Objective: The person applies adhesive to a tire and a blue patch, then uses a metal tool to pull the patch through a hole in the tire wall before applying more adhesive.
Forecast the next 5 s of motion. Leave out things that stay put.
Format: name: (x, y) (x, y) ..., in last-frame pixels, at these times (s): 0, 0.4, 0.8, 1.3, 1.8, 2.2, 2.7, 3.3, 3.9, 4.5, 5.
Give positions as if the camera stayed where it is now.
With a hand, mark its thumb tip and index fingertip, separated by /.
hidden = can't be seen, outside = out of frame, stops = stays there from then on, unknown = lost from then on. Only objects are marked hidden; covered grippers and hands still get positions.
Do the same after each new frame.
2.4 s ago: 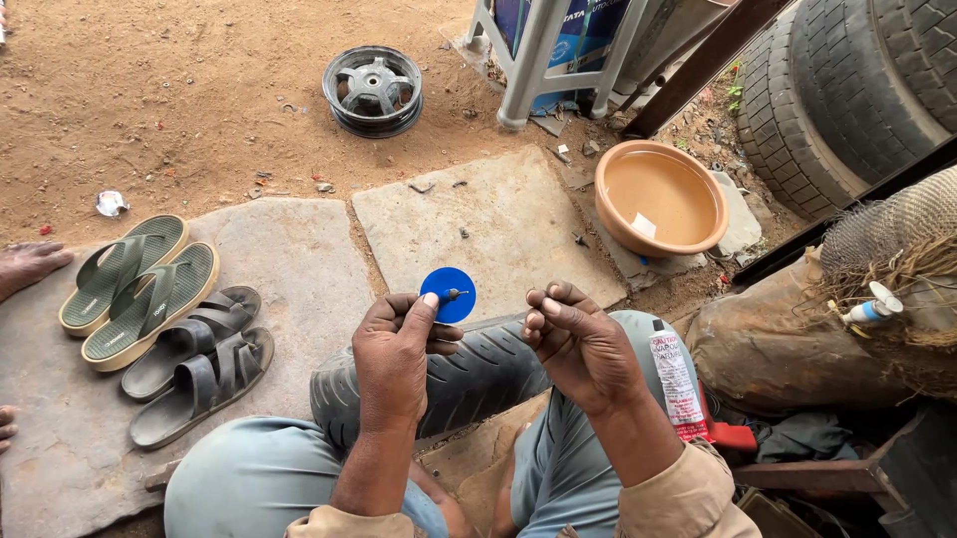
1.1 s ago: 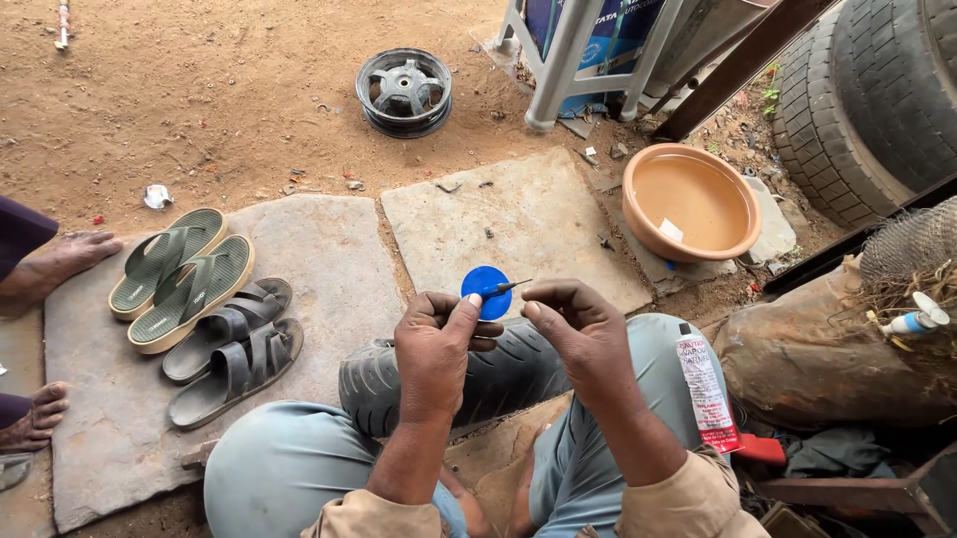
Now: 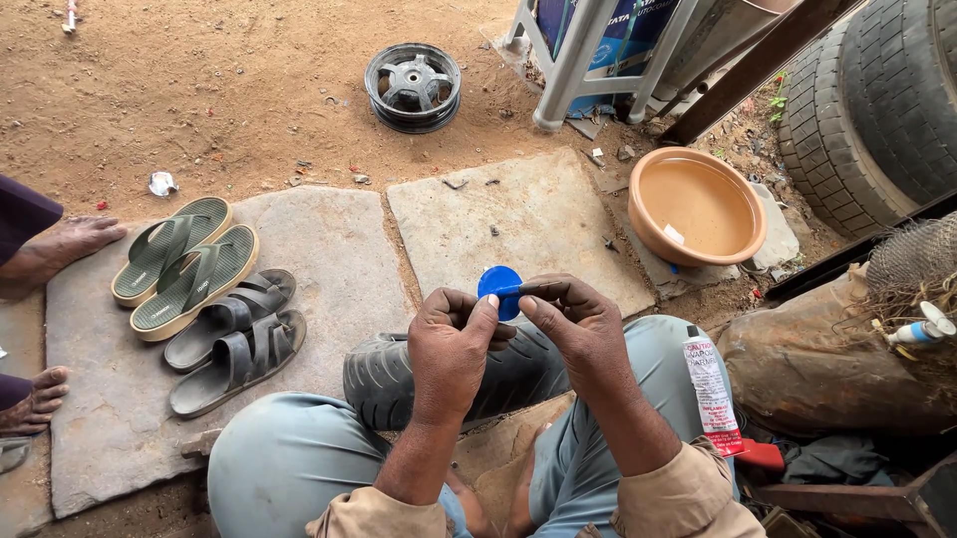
round mushroom tire patch with stem: (501, 291) (502, 293) (505, 299) (501, 322) (487, 303) (518, 311) (496, 297) (455, 279) (475, 292) (497, 306) (491, 302)
blue backing film scrap: hidden hidden hidden hidden hidden hidden hidden (567, 428) (610, 251) stops
left hand: (490, 298)/(485, 309) (491, 298)/(485, 309) (490, 301)/(486, 303) (482, 317)/(477, 316) (475, 313)/(471, 314) (495, 316)/(485, 312) (487, 306)/(474, 317) (428, 284)/(430, 290) (450, 297)/(450, 298) (481, 311)/(490, 310) (472, 310)/(481, 304)
right hand: (527, 305)/(523, 292) (531, 302)/(525, 294) (533, 313)/(529, 303) (532, 319)/(534, 304) (556, 294)/(545, 296) (536, 299)/(529, 309) (505, 342)/(509, 331) (582, 394)/(573, 387) (523, 283)/(508, 280) (520, 285)/(504, 290) (506, 290)/(496, 287)

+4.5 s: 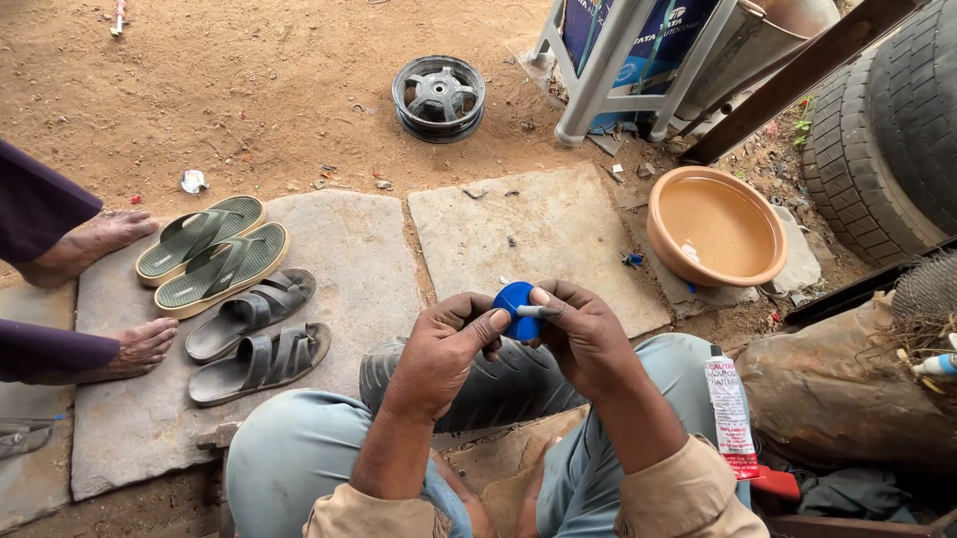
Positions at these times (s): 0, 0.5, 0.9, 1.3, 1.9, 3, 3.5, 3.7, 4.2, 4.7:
round mushroom tire patch with stem: (519, 311) (514, 307) (510, 298) (504, 297) (498, 295) (498, 293) (508, 299) (513, 305) (514, 316) (514, 314)
left hand: (504, 315)/(513, 315) (495, 313)/(504, 308) (491, 306)/(502, 309) (491, 305)/(498, 309) (491, 302)/(500, 288) (490, 304)/(494, 301) (492, 307)/(497, 309) (497, 313)/(503, 317) (499, 325)/(500, 331) (495, 323)/(499, 327)
right hand: (543, 292)/(527, 296) (529, 295)/(518, 293) (536, 284)/(529, 279) (532, 292)/(521, 283) (528, 299)/(502, 295) (525, 301)/(528, 301) (542, 285)/(541, 286) (544, 281)/(546, 281) (545, 284)/(544, 280) (546, 316)/(523, 280)

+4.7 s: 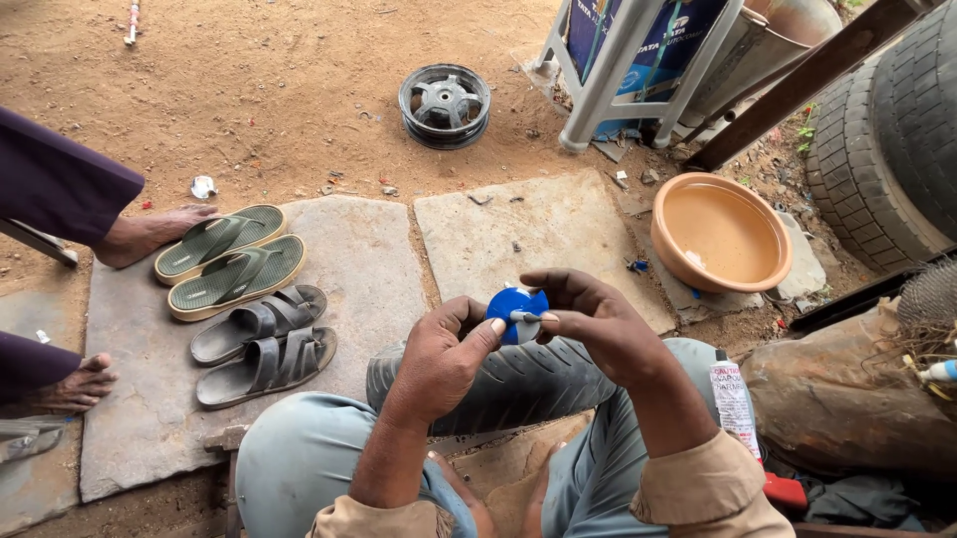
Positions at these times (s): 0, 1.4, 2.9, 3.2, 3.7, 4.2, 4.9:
round mushroom tire patch with stem: (517, 315) (533, 319) (534, 316) (543, 298) (536, 292) (517, 293) (502, 277)
blue backing film scrap: hidden hidden hidden (517, 328) (478, 302) (465, 315) hidden
left hand: (499, 324)/(502, 329) (516, 342)/(519, 315) (513, 341)/(519, 329) (502, 333)/(504, 322) (473, 311)/(465, 301) (452, 319)/(456, 301) (509, 306)/(489, 262)
right hand: (549, 318)/(527, 282) (539, 296)/(528, 305) (538, 293)/(529, 296) (557, 279)/(550, 281) (552, 275)/(545, 278) (540, 284)/(531, 280) (523, 268)/(517, 269)

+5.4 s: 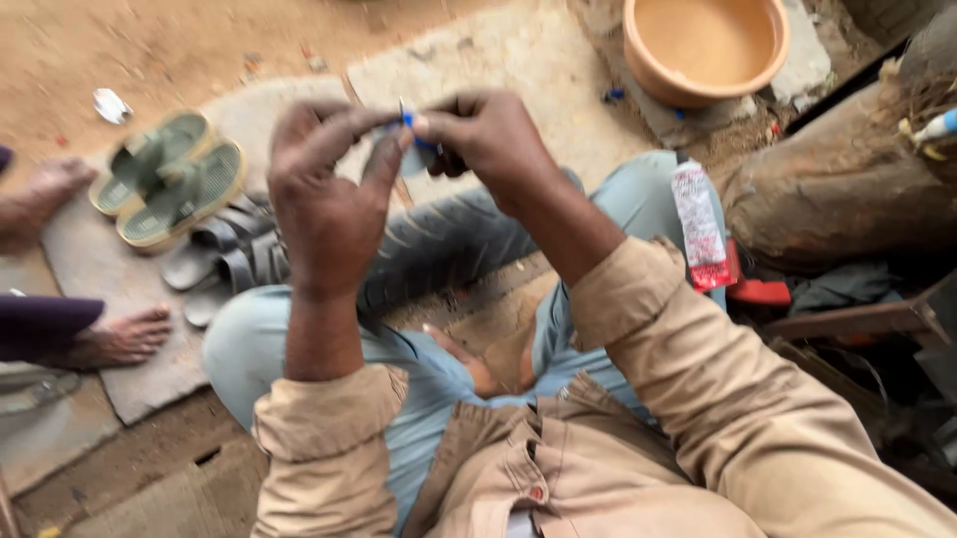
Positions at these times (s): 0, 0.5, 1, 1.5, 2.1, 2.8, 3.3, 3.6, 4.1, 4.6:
round mushroom tire patch with stem: (414, 146) (417, 146) (422, 147) (423, 151) (429, 147) (412, 180) (432, 241) (430, 249) (428, 248) (414, 245)
blue backing film scrap: hidden hidden hidden (425, 142) (431, 139) (439, 181) (453, 242) (456, 248) (475, 236) (502, 288)
left hand: (412, 133)/(392, 111) (413, 141)/(402, 110) (407, 137)/(394, 128) (407, 139)/(396, 134) (416, 159)/(407, 150) (392, 143)/(382, 139) (425, 217)/(419, 211) (422, 235)/(416, 225) (421, 234)/(412, 228) (404, 231)/(397, 224)
right hand: (418, 122)/(419, 125) (429, 127)/(427, 132) (433, 122)/(436, 130) (426, 122)/(428, 116) (430, 114)/(439, 115) (442, 189)/(442, 179) (457, 236)/(457, 224) (455, 239)/(453, 227) (472, 218)/(473, 214) (513, 268)/(502, 262)

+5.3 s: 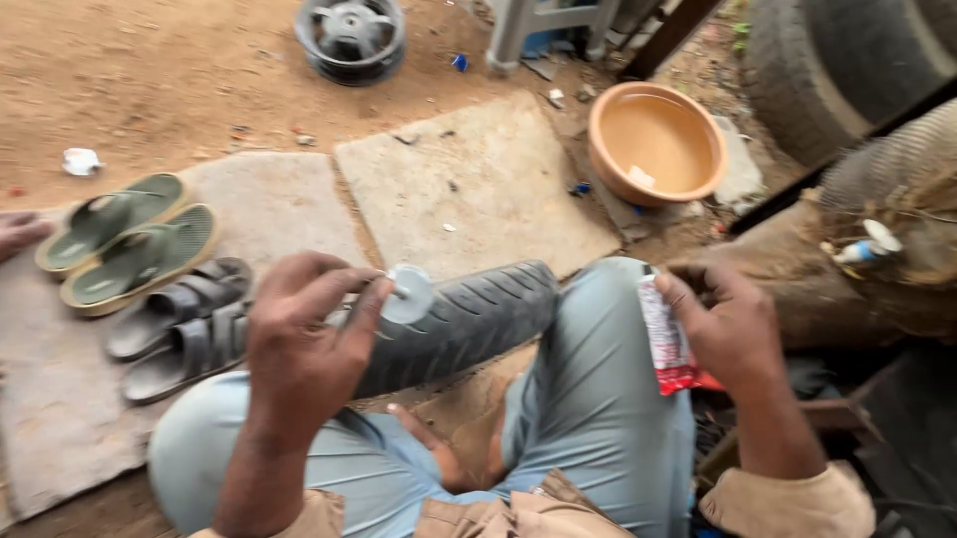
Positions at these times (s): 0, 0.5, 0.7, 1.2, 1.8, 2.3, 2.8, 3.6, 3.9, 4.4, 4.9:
round mushroom tire patch with stem: (404, 293) (433, 267) (430, 223) (393, 227) (370, 232) (381, 234) (381, 232) (408, 240) (421, 258) (389, 259) (404, 280)
red and white adhesive tube: (667, 333) (607, 327) (517, 308) (392, 258) (366, 254) (366, 264) (368, 261) (396, 279) (421, 328) (496, 275) (482, 216)
left hand: (392, 288)/(383, 279) (412, 260)/(403, 252) (397, 215)/(392, 209) (351, 212)/(358, 211) (327, 219)/(335, 219) (341, 218)/(349, 218) (341, 218)/(349, 217) (362, 215)/(368, 217) (395, 225)/(401, 225) (364, 220)/(370, 222) (383, 233)/(381, 226)
right hand: (660, 280)/(670, 271) (609, 339)/(616, 301) (525, 333)/(530, 278) (390, 283)/(396, 231) (393, 241)/(414, 244) (389, 259)/(387, 248) (396, 260)/(397, 234) (451, 246)/(437, 260) (423, 277)/(404, 319) (512, 262)/(490, 285) (511, 187)/(502, 214)

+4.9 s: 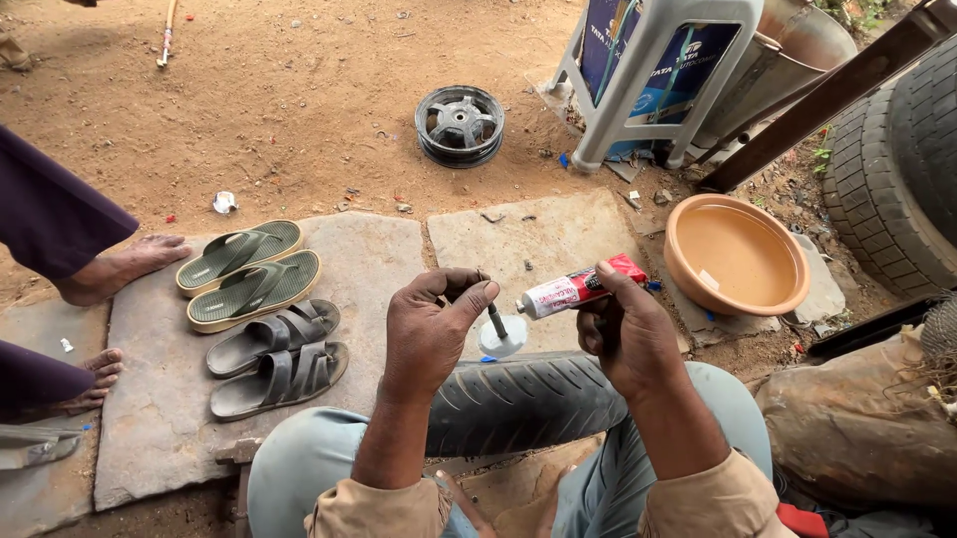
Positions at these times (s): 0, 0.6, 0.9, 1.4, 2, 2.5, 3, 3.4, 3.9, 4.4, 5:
left hand: (491, 288)/(487, 282) (491, 286)/(488, 286) (491, 287)/(489, 286) (489, 285)/(486, 284) (491, 286)/(485, 283) (493, 289)/(486, 284) (502, 291)/(493, 292) (508, 298)/(500, 298) stops
right hand: (609, 265)/(595, 288) (592, 261)/(589, 272) (589, 262)/(587, 272) (586, 265)/(587, 273) (569, 271)/(569, 293) (582, 265)/(584, 281) (581, 282)/(585, 295) (584, 279)/(585, 293) (585, 275)/(584, 285) stops

